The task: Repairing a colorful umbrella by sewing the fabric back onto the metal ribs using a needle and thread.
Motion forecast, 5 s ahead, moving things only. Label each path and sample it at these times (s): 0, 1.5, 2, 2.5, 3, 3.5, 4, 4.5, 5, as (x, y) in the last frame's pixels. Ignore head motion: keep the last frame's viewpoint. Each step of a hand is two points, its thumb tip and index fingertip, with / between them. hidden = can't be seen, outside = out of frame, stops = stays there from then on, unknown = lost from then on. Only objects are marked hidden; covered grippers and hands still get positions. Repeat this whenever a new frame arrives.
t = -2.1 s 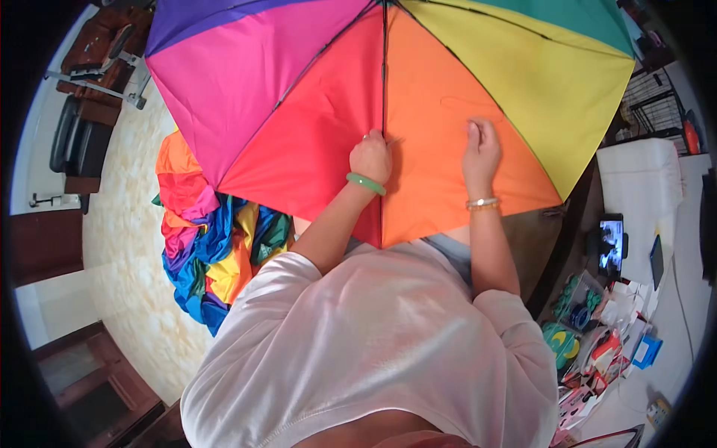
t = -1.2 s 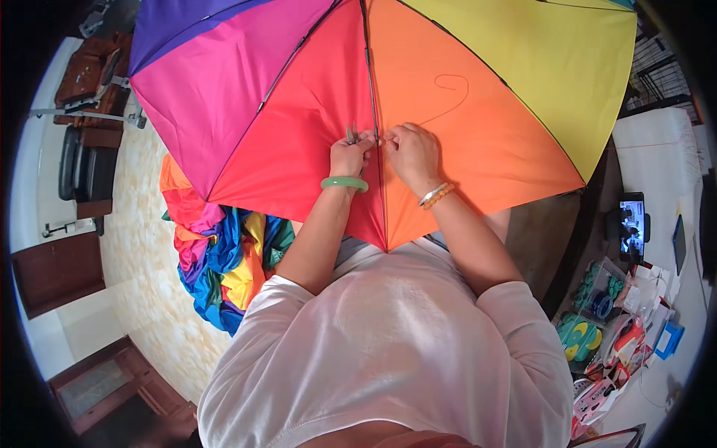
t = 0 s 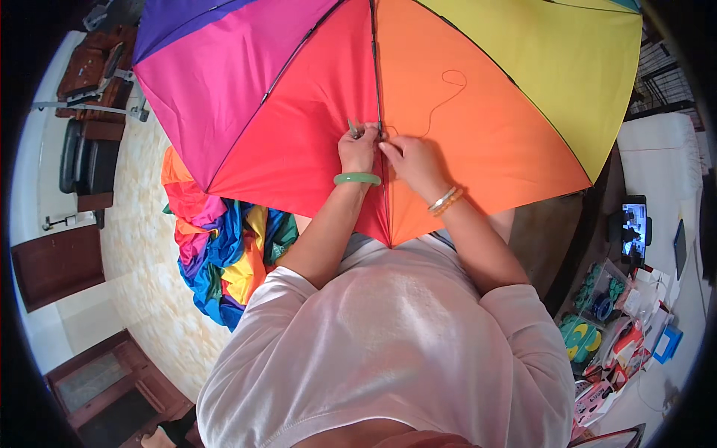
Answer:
needle with red thread: (381, 142) (386, 147) (389, 148) (385, 148) (384, 149) (385, 149) (416, 108) (465, 157) (388, 129)
right hand: (395, 147)/(394, 150) (386, 151)/(384, 160) (392, 151)/(390, 158) (387, 155)/(385, 161) (386, 156)/(385, 161) (393, 157)/(393, 162) (421, 111)/(416, 111) (471, 167)/(467, 161) (401, 138)/(399, 135)

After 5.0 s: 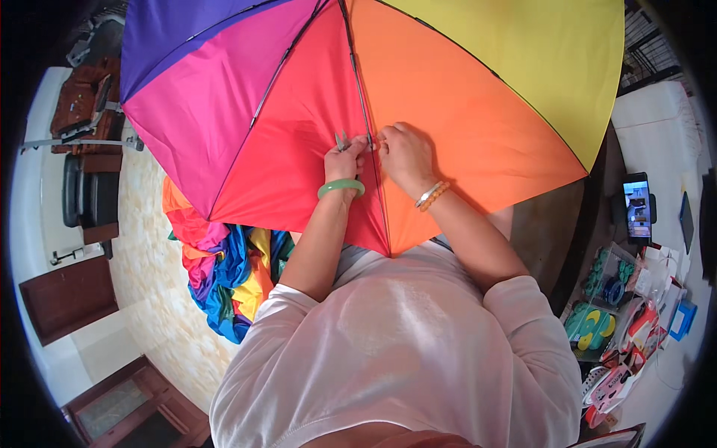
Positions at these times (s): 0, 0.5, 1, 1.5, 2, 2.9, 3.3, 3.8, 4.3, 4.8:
needle with red thread: (376, 138) (376, 142) (376, 142) (374, 136) (374, 153) (374, 156) (374, 156) (374, 156) (387, 160) (380, 132)
right hand: (390, 145)/(388, 143) (391, 148)/(388, 144) (391, 148)/(387, 144) (383, 141)/(381, 138) (378, 162)/(380, 169) (377, 160)/(373, 165) (377, 162)/(374, 165) (378, 162)/(375, 165) (400, 162)/(400, 165) (392, 134)/(392, 132)

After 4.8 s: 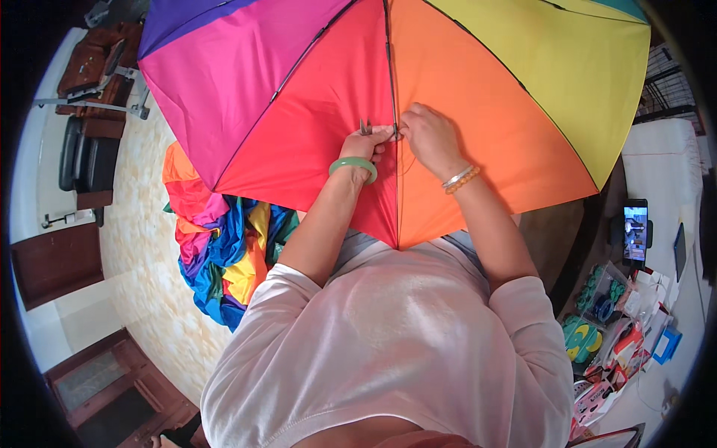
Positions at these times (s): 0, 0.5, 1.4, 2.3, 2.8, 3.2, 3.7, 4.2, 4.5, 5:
needle with red thread: (400, 125) (414, 116) (583, 134) (404, 131) (402, 132) (403, 133) (402, 134) (402, 135) (401, 128) (399, 117)
left hand: (386, 130)/(390, 128) (397, 135)/(388, 133) (402, 135)/(394, 137) (392, 135)/(390, 130) (391, 135)/(390, 130) (394, 136)/(392, 130) (394, 136)/(393, 131) (391, 136)/(392, 132) (392, 133)/(394, 131) (387, 127)/(389, 129)
right hand: (412, 129)/(412, 127) (424, 114)/(422, 116) (608, 146)/(601, 133) (413, 134)/(408, 129) stops

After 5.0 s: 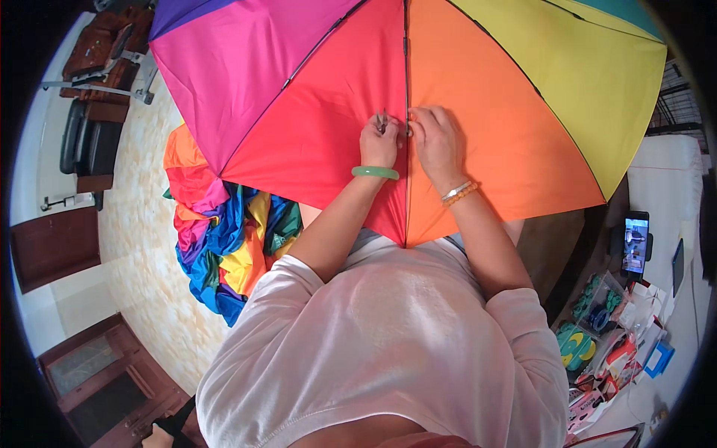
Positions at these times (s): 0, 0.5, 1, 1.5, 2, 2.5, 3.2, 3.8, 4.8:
small thread snips: (382, 123) (386, 127) (397, 124) (366, 112) (398, 123) (404, 124) (402, 125) (365, 118) (393, 119)
needle with red thread: (409, 113) (409, 56) (495, 32) (403, 120) (484, 48) (455, 27) (527, 48) (401, 124) (391, 32)
left hand: (396, 122)/(398, 124) (402, 125)/(397, 126) (407, 122)/(404, 118) (382, 108)/(387, 108) (397, 129)/(397, 126) (404, 128)/(405, 122) (410, 125)/(410, 122) (378, 110)/(380, 111) (399, 126)/(395, 121)
right hand: (412, 126)/(413, 122) (417, 59)/(415, 63) (497, 37)/(490, 25) (416, 132)/(412, 128) (481, 55)/(477, 52) (469, 30)/(459, 25) (540, 50)/(528, 38) (411, 128)/(407, 122) (398, 45)/(389, 39)

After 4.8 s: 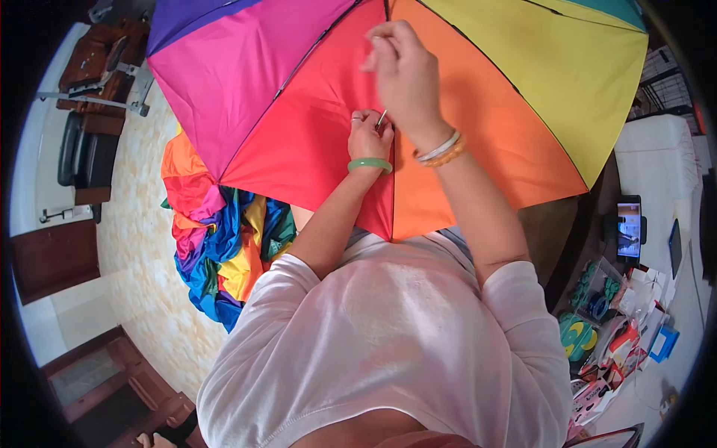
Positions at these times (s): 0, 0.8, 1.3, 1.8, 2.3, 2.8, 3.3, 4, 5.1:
rainbow umbrella: (392, 83) (382, 83) (342, 71) (384, 42) (374, 43) (373, 36) (374, 39) stops
small thread snips: (381, 120) hidden hidden (296, 82) (389, 106) (355, 52) (357, 55) (348, 53) (344, 57)
needle with red thread: (370, 36) (243, 113) (417, 89) (505, 97) (494, 85) (387, 38) (379, 48) (373, 44) (389, 38)
left hand: (387, 126)/(382, 122) (371, 142)/(372, 127) (329, 127)/(330, 133) (284, 88)/(284, 81) (387, 107)/(374, 108) (362, 51)/(362, 53) (366, 54)/(369, 56) (360, 49)/(365, 51) (367, 54)/(365, 56)
right hand: (377, 47)/(368, 42) (262, 129)/(257, 119) (291, 68)/(283, 56) (516, 92)/(507, 90) (510, 76)/(509, 70) (391, 45)/(391, 44) (389, 53)/(389, 53) (383, 45)/(381, 40) (405, 36)/(399, 34)

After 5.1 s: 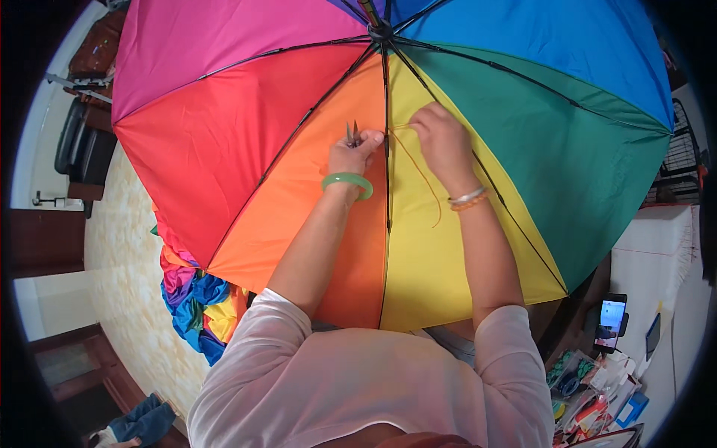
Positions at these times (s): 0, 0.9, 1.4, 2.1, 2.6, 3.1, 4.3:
needle with red thread: (406, 125) (391, 129) (389, 132) (409, 112) (394, 126) (409, 119) (393, 137)
left hand: (378, 136)/(375, 138) (370, 129)/(374, 127) (373, 131)/(376, 130) (359, 124)/(364, 126) (374, 126)/(374, 129) (387, 141)/(379, 137) (386, 142)/(384, 132)
right hand: (423, 125)/(417, 122) (407, 135)/(402, 131) (402, 139)/(398, 135) (421, 121)/(417, 110) (412, 126)/(406, 120) (418, 120)/(415, 121) (403, 143)/(397, 136)

